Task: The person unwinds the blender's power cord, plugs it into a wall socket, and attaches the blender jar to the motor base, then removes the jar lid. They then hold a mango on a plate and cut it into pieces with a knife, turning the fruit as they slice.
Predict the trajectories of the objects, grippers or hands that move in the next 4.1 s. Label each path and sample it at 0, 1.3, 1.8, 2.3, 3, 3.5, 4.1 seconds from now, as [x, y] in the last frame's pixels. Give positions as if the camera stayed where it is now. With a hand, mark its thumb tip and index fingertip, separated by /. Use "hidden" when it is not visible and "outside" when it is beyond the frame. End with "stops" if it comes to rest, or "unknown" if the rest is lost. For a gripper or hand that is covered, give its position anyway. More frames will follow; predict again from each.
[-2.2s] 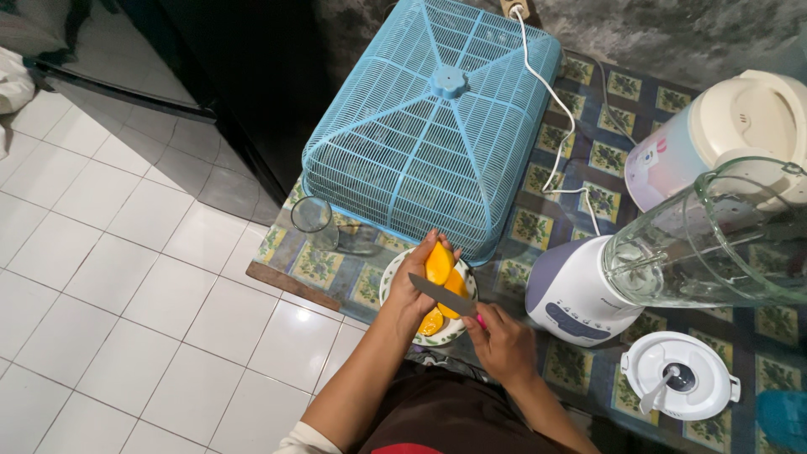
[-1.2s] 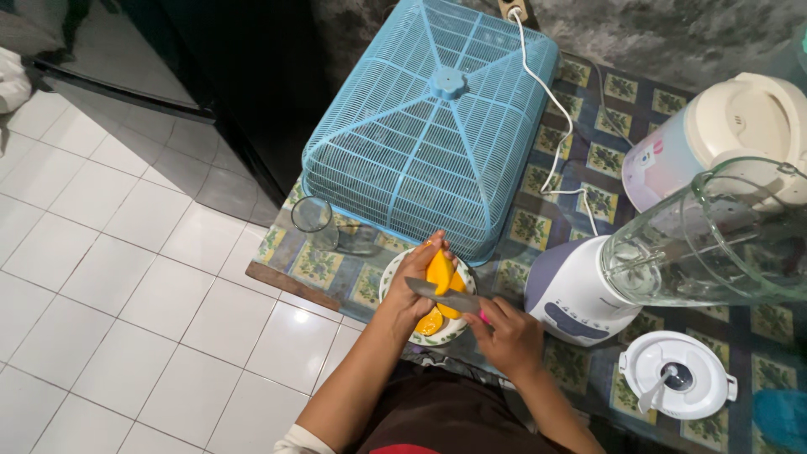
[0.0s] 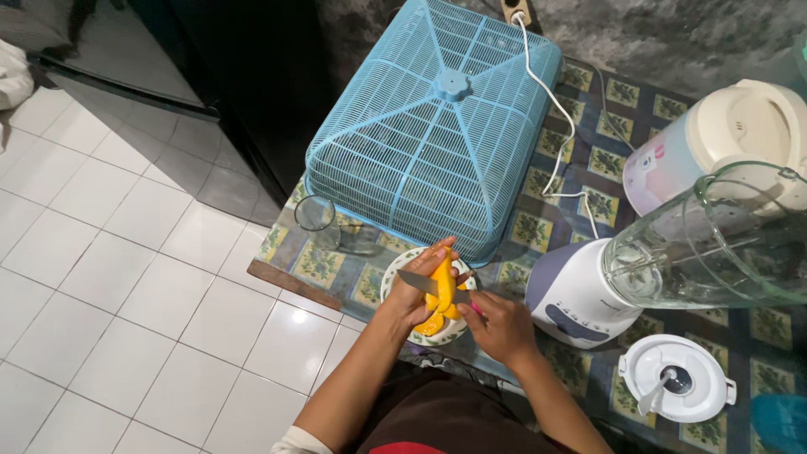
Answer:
left hand: [441, 252]/[453, 240] [453, 291]/[454, 257] [455, 291]/[451, 260] [458, 295]/[454, 267] [449, 298]/[447, 271] [450, 300]/[448, 273] [448, 305]/[445, 280]

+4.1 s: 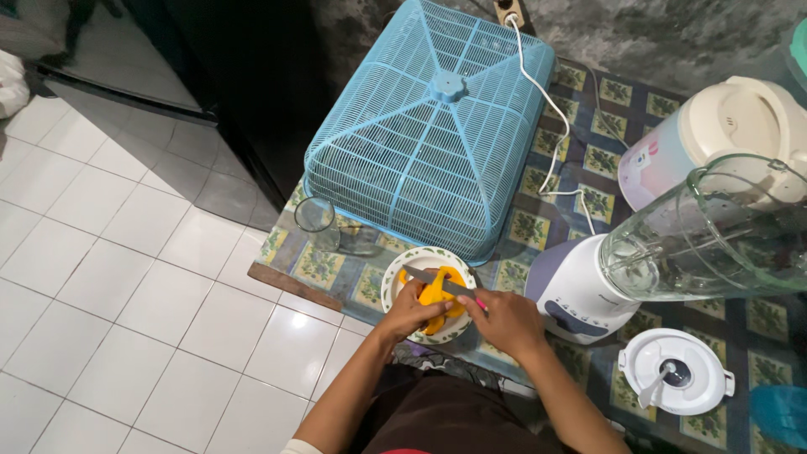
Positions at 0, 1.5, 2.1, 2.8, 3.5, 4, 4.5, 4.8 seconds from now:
knife with pink handle: [456, 290] [486, 290] [494, 288] [506, 300] [506, 310] [475, 318] [484, 311] [478, 299]
peeled mango core piece: [435, 289] [418, 268] [429, 270] [425, 280] stops
large oval mango slice: [455, 282] [455, 282] [455, 282] [455, 282] [471, 305] [464, 307] [475, 301] [474, 316]
left hand: [447, 304]/[444, 279] [420, 285]/[408, 264] [420, 280]/[417, 272] [456, 299]/[443, 268] [465, 305]/[459, 279] [465, 285]/[463, 285] [452, 279]/[456, 292] [457, 283]/[466, 314]
right hand: [464, 301]/[477, 306] [488, 298]/[508, 311] [497, 299]/[517, 310] [509, 313]/[522, 330] [490, 328]/[504, 334] [448, 334]/[475, 316] [465, 330]/[480, 292] [470, 326]/[467, 285]

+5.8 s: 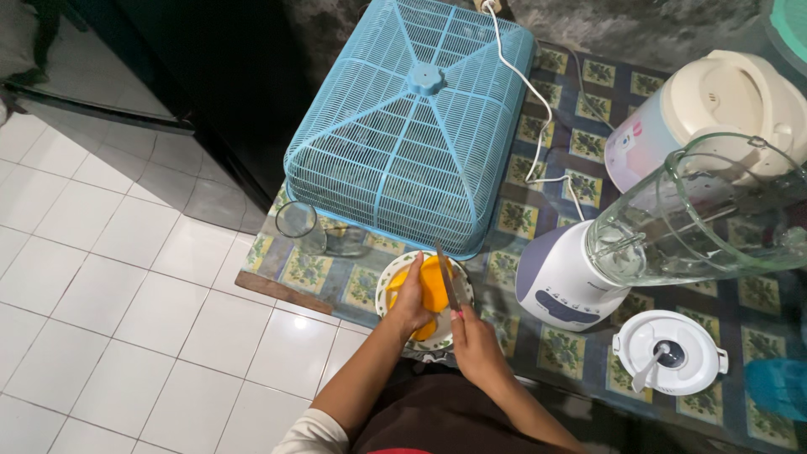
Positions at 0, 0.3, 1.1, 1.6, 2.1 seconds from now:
knife with pink handle: [451, 293] [451, 293] [445, 299] [439, 305] [439, 312]
right hand: [453, 315]/[454, 312] [450, 313]/[452, 317] [442, 312]/[446, 321] [438, 323]/[442, 329] [437, 330]/[442, 335]

